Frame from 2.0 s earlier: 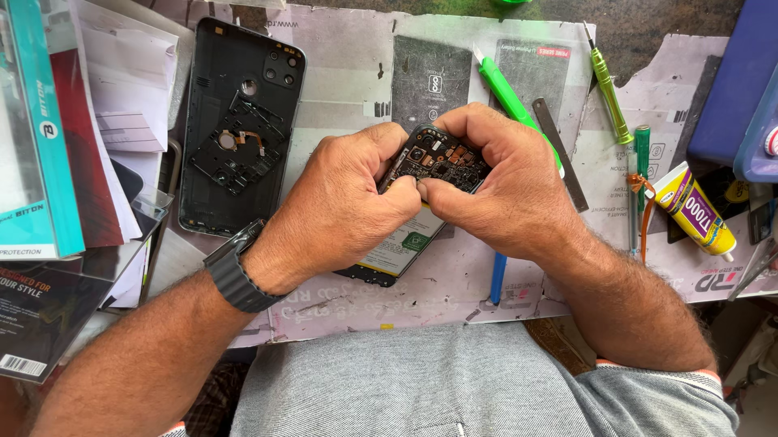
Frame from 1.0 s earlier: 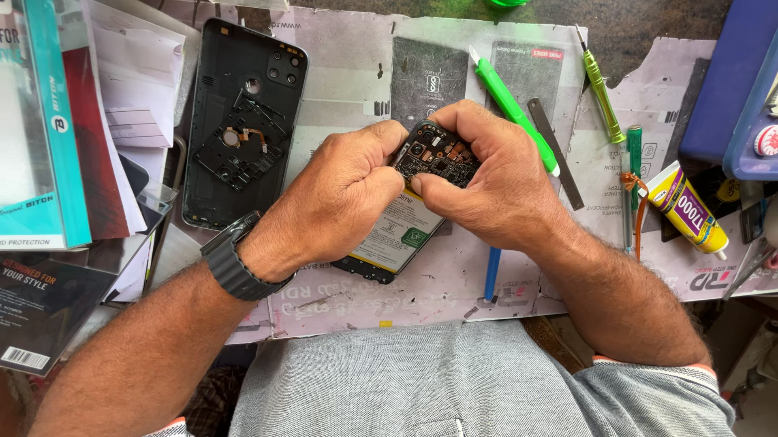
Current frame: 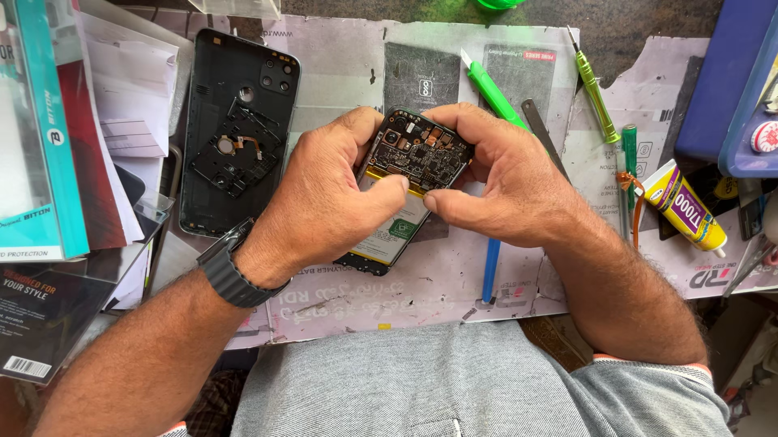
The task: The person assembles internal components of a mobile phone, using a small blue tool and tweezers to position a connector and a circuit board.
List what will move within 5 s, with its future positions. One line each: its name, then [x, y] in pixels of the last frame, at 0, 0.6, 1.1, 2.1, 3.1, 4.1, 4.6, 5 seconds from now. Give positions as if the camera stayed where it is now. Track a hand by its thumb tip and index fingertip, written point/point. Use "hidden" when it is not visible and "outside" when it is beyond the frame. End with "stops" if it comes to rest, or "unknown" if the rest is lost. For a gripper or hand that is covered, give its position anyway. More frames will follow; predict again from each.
opened phone with exposed battery and circuit board: [402, 193] [401, 194] [400, 194] [399, 199] [399, 182] [387, 183] [385, 175] [381, 183]
left hand: [398, 180]/[394, 159] [401, 174]/[392, 158] [392, 172]/[390, 161] [383, 166]/[388, 172] [390, 155]/[399, 124] [397, 155]/[387, 114] [387, 142]/[390, 106] [398, 155]/[391, 119]
right hand: [431, 202]/[413, 134] [428, 176]/[411, 135] [431, 189]/[413, 139] [410, 165]/[428, 116] [421, 182]/[420, 117] [430, 185]/[430, 94] [432, 180]/[418, 159] [432, 173]/[424, 150]

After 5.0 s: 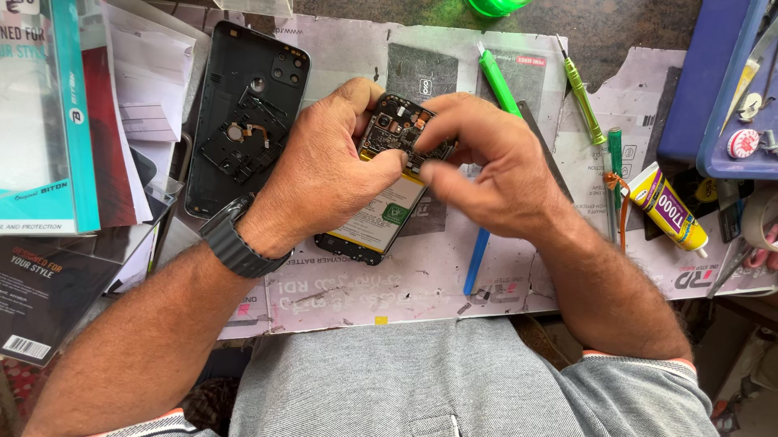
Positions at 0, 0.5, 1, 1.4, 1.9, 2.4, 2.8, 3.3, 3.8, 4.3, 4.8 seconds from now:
opened phone with exposed battery and circuit board: [384, 178] [389, 183] [389, 186] [389, 186] [387, 189] [386, 189] [384, 188] [386, 190] [384, 191] [382, 194] [369, 196]
left hand: [400, 153]/[395, 120] [397, 157]/[393, 124] [399, 156]/[396, 123] [401, 160]/[393, 128] [399, 160]/[392, 131] [399, 163]/[392, 124] [398, 162]/[392, 127] [383, 152]/[398, 130] [395, 164]/[394, 131] [400, 169]/[399, 130] [391, 163]/[391, 123]
right hand: [432, 170]/[425, 147] [420, 167]/[435, 106] [422, 165]/[434, 113] [424, 173]/[435, 114] [417, 175]/[427, 112] [417, 177]/[425, 112] [415, 176]/[423, 114] [411, 172]/[422, 111] [423, 164]/[417, 113] [422, 162]/[416, 114] [418, 152]/[408, 115]

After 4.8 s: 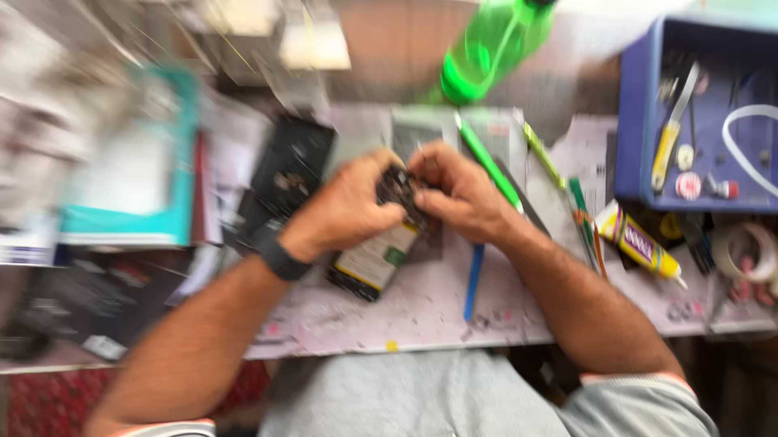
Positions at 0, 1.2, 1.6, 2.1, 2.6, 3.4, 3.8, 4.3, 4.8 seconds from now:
opened phone with exposed battery and circuit board: [379, 233] [404, 244] stops
left hand: [397, 206]/[397, 177] [421, 217]/[426, 182] [414, 225]/[418, 183] [416, 229]/[417, 186] [413, 231]/[415, 188] [414, 231]/[414, 188] [413, 229]/[413, 190] [406, 220]/[411, 192] [405, 209]/[412, 188]
right hand: [418, 199]/[410, 171] [459, 201]/[441, 163] [436, 236]/[421, 175] [433, 243]/[419, 182] [433, 239]/[421, 180] stops

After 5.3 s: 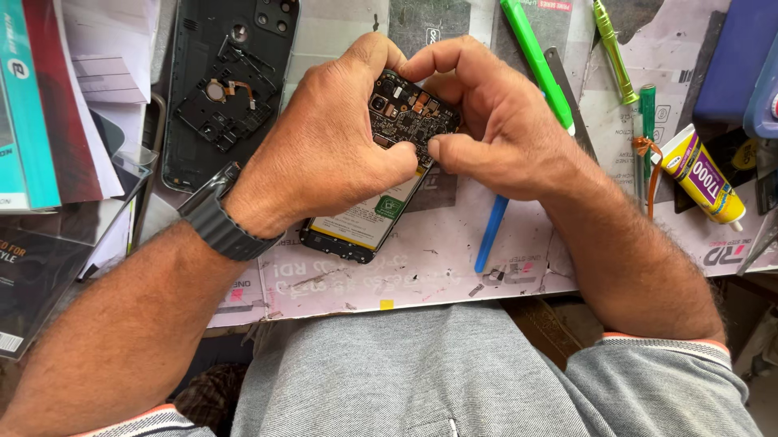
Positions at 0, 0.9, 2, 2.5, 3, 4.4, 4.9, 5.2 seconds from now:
opened phone with exposed battery and circuit board: [382, 169] [382, 164] [396, 156] [397, 156] [404, 151] stops
left hand: [408, 146]/[405, 79] [380, 120]/[402, 77] [399, 123]/[412, 90] [409, 104]/[420, 95] [409, 124]/[426, 86] [410, 134]/[430, 100] [409, 133]/[433, 94] [410, 142]/[432, 94]
right hand: [432, 150]/[411, 73] [418, 152]/[409, 63] [412, 145]/[414, 53] [417, 146]/[417, 55] [419, 139]/[420, 45] [421, 128]/[420, 46] [430, 149]/[418, 38] [430, 149]/[420, 37]

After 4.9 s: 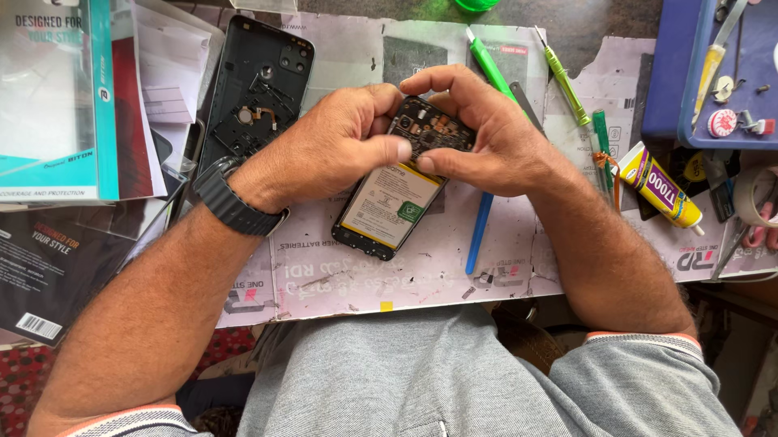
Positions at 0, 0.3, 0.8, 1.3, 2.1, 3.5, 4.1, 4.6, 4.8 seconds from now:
opened phone with exposed battery and circuit board: [404, 178] [402, 177] [403, 179] [404, 182] [406, 175] [375, 203] stops
left hand: [405, 154]/[423, 127] [406, 161]/[422, 127] [409, 146]/[426, 123] [411, 162]/[424, 133] [406, 162]/[419, 128] [366, 124]/[356, 89] [198, 110]/[203, 88] [214, 122]/[213, 82] [216, 126]/[213, 83]
right hand: [423, 167]/[409, 87] [423, 167]/[410, 86] [424, 145]/[412, 88] [428, 121]/[415, 92] [426, 161]/[410, 88] [444, 121]/[454, 107] [443, 101]/[458, 101] stops

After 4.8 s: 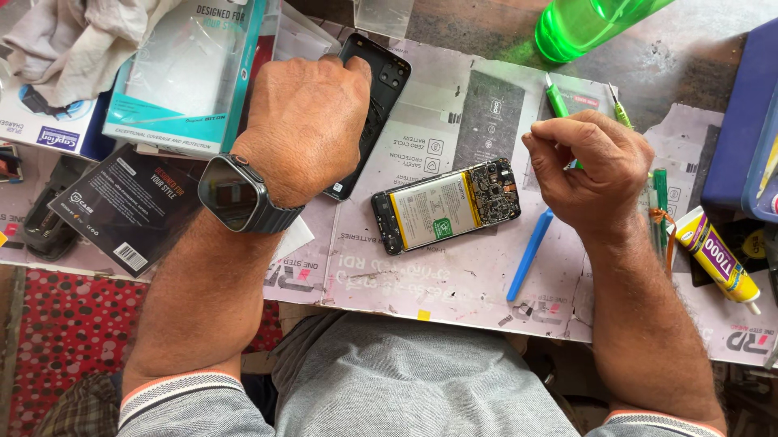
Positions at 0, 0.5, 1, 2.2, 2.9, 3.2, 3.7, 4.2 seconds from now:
black motherboard cover plate: [367, 118] [367, 116] [480, 142] [499, 150] [496, 144] [496, 145] [446, 105] [468, 96]
round fingerprint sensor with orange flex cable: hidden [363, 120] [472, 135] [489, 146] [481, 142] [480, 144] [503, 138] [499, 151]
left hand: [332, 122]/[340, 87] [339, 109]/[345, 96] [460, 146]/[464, 139] [474, 156]/[486, 149] [470, 153]/[480, 143] [467, 153]/[478, 144] [418, 103]/[428, 87] [483, 131]/[475, 138]
right hand: [527, 130]/[541, 130] [531, 127]/[547, 133] [522, 146]/[530, 135] [513, 163]/[520, 121] [493, 150]/[508, 133] [492, 151]/[508, 140] [515, 139]/[528, 138] [509, 152]/[527, 145]

